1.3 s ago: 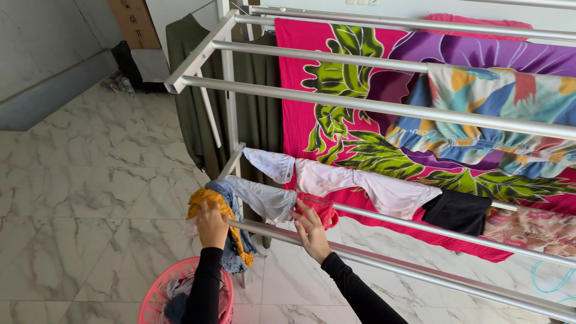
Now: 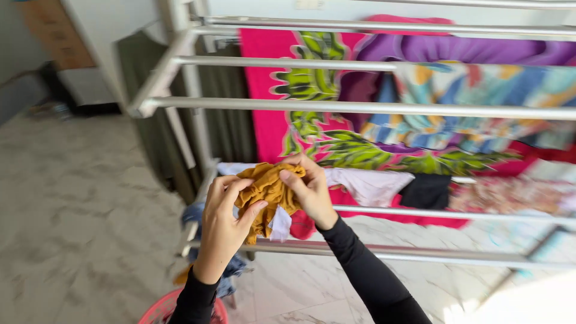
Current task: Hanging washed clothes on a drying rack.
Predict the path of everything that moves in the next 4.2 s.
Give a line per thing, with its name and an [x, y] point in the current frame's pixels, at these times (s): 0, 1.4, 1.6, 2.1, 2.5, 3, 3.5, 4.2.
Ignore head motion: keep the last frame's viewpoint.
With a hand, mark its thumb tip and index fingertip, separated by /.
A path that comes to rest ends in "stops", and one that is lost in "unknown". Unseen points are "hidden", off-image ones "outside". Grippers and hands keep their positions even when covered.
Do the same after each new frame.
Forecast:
mustard yellow pants: [266, 191] outside outside outside outside outside outside outside
left hand: [263, 202]/[250, 184] outside outside outside outside outside outside [546, 323]/outside
right hand: [283, 175]/[282, 168] outside outside outside outside outside outside outside

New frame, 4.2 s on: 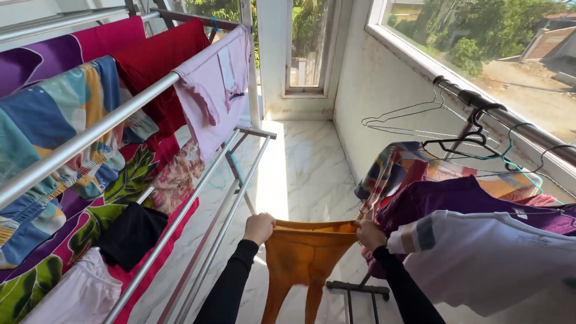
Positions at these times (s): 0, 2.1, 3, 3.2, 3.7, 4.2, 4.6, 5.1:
mustard yellow pants: [306, 252] outside outside outside outside outside outside [39, 214]
right hand: [355, 233]/[352, 230] outside outside outside [34, 54]/[37, 36] [137, 53]/[134, 44] [167, 121]/[163, 119] [130, 83]/[129, 92]

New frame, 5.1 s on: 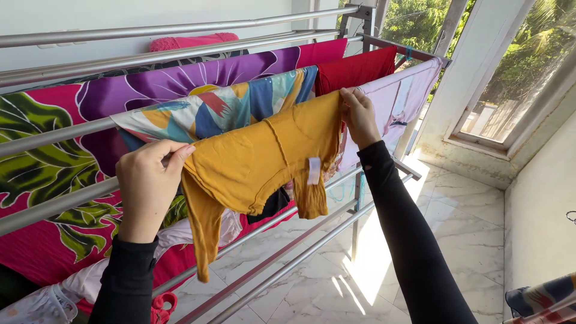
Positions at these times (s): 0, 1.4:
mustard yellow pants: [265, 157] [283, 149]
left hand: [193, 145]/[186, 145] [242, 138]/[230, 139]
right hand: [345, 89]/[340, 95] [318, 107]/[322, 100]

